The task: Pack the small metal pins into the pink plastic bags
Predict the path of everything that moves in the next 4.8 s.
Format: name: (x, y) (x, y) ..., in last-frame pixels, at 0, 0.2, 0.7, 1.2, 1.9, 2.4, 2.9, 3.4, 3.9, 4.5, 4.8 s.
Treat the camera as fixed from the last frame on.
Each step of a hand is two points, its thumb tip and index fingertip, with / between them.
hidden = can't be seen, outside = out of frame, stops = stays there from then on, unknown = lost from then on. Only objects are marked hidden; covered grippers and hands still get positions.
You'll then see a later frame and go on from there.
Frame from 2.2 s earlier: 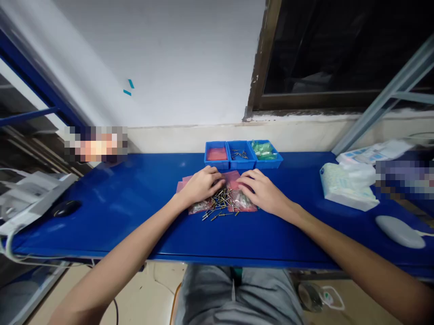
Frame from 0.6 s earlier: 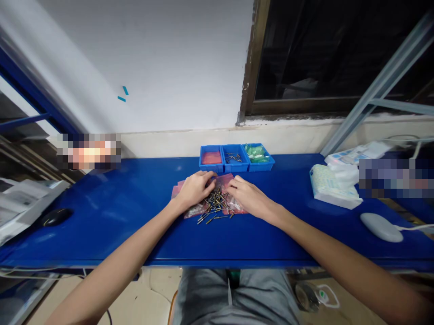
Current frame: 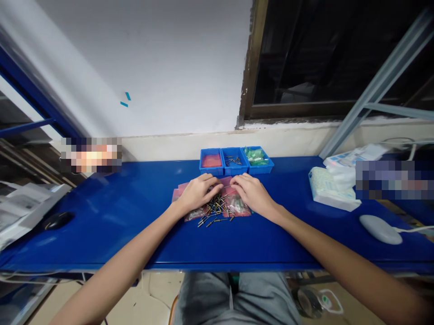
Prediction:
left hand: (220, 186)/(220, 187) (221, 188)/(219, 190) (219, 185)/(222, 184) (224, 189)/(225, 187) (222, 186)/(227, 183) (222, 185)/(225, 183) (222, 183)/(222, 175) (209, 176)/(213, 175) (215, 189)/(215, 189) (220, 193)/(221, 192) (220, 191)/(221, 192)
right hand: (234, 185)/(232, 187) (234, 183)/(232, 187) (230, 187)/(229, 190) (227, 188)/(230, 196) (228, 189)/(228, 196) (230, 186)/(227, 187) (232, 183)/(230, 186) (234, 179)/(233, 180) (228, 193)/(226, 195) (226, 196)/(225, 199) (227, 196)/(225, 199)

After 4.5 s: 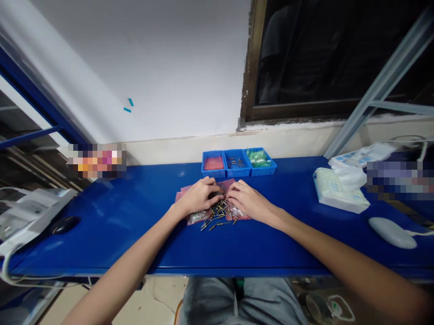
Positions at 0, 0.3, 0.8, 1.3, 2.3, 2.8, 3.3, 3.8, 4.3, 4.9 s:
small metal pin: hidden (224, 195) (225, 190) (227, 190) (227, 188) (227, 189) (237, 162) hidden hidden hidden
left hand: (223, 196)/(223, 195) (222, 194)/(223, 195) (224, 185)/(221, 187) (224, 191)/(226, 188) (225, 191)/(230, 187) (225, 191)/(228, 191) (214, 184)/(219, 181) (216, 189)/(220, 188) (218, 189)/(220, 190) (221, 191)/(225, 191)
right hand: (229, 198)/(228, 201) (230, 199)/(228, 202) (227, 194)/(226, 196) (228, 191)/(230, 197) (231, 189)/(230, 195) (231, 190)/(225, 190) (242, 165)/(238, 165) (231, 197)/(228, 198) (229, 199)/(226, 201) (236, 187)/(235, 194)

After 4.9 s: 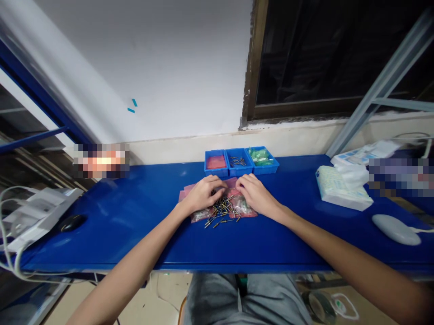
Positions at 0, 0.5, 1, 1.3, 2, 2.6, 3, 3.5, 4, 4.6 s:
small metal pin: hidden (230, 186) (231, 187) (230, 188) (231, 187) (231, 184) (231, 186) (231, 187) (240, 160) hidden
left hand: (224, 189)/(228, 189) (227, 187)/(227, 188) (226, 189)/(228, 189) (226, 188)/(226, 189) (229, 187)/(233, 186) (227, 186)/(230, 184) (229, 186)/(233, 183) (228, 189)/(229, 188) (216, 180)/(218, 179) (218, 185)/(222, 184)
right hand: (239, 185)/(238, 192) (236, 187)/(232, 189) (234, 188)/(237, 196) (232, 190)/(234, 198) (232, 189)/(230, 192) (235, 187)/(232, 191) (232, 190)/(230, 192) (236, 186)/(235, 191) (243, 160)/(240, 161) (232, 191)/(233, 195)

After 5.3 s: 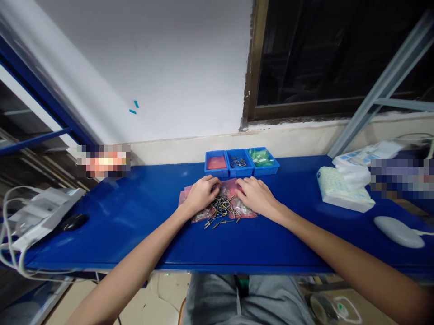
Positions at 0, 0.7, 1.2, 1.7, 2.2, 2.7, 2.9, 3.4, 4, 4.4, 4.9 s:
pink plastic bag of metal parts: (229, 186) (229, 186) (230, 181) (234, 176) (235, 171) (232, 178) (229, 176) (229, 178) (229, 175) (229, 172) (222, 162)
left hand: (218, 186)/(221, 186) (219, 186)/(224, 184) (220, 181)/(222, 175) (219, 178)/(220, 177) (214, 180)/(227, 169) (219, 182)/(227, 173) (218, 178)/(224, 174) (218, 181)/(225, 172) (219, 180)/(223, 174) (222, 179)/(217, 164) (218, 175)/(220, 168)
right hand: (238, 189)/(239, 187) (241, 185)/(234, 186) (244, 177)/(238, 179) (237, 178)/(236, 170) (238, 175)/(237, 174) (235, 179)/(238, 164) (234, 177)/(231, 174) (234, 180)/(232, 184) (238, 173)/(229, 175) (237, 181)/(234, 172) (231, 167)/(230, 161)

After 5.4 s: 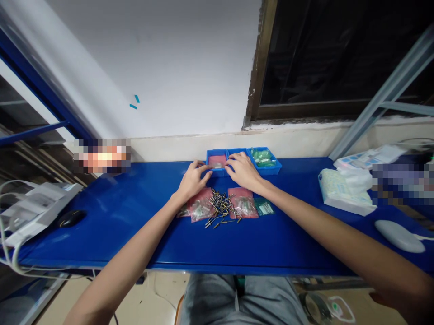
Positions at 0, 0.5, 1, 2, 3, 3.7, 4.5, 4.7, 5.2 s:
left hand: (211, 172)/(213, 168) (221, 184)/(225, 183) (223, 188)/(226, 187) (228, 191)/(228, 191) (229, 190)/(232, 187) (232, 187)/(231, 187) (228, 187)/(230, 184) (231, 187)/(230, 186) (227, 181)/(229, 177)
right hand: (227, 166)/(225, 168) (236, 198)/(231, 197) (234, 193)/(231, 196) (236, 187)/(234, 190) (232, 186)/(235, 194) (232, 189)/(232, 191) (235, 184)/(233, 186) (236, 187)/(232, 187) (239, 182)/(235, 186)

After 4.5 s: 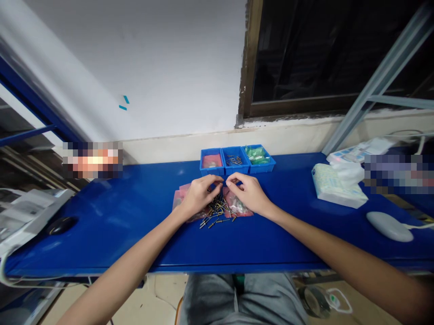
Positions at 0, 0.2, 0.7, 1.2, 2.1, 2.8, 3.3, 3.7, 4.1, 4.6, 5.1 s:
small metal pin: (224, 182) (226, 184) (225, 179) (238, 163) (251, 184) (228, 185) (226, 186) (227, 186) (226, 181) (235, 159) hidden
left hand: (221, 186)/(224, 183) (224, 185)/(224, 185) (221, 180)/(222, 175) (216, 180)/(221, 179) (218, 185)/(223, 184) (224, 186)/(228, 186) (224, 188)/(227, 187) (227, 187)/(226, 185) (224, 183)/(222, 185) (217, 183)/(222, 179) (219, 195)/(220, 193)
right hand: (228, 183)/(226, 185) (230, 185)/(226, 185) (232, 180)/(229, 184) (241, 169)/(238, 167) (263, 183)/(257, 186) (232, 186)/(230, 190) (227, 187)/(228, 194) (228, 189)/(225, 191) (231, 181)/(230, 186) (239, 160)/(239, 158) (234, 193)/(231, 194)

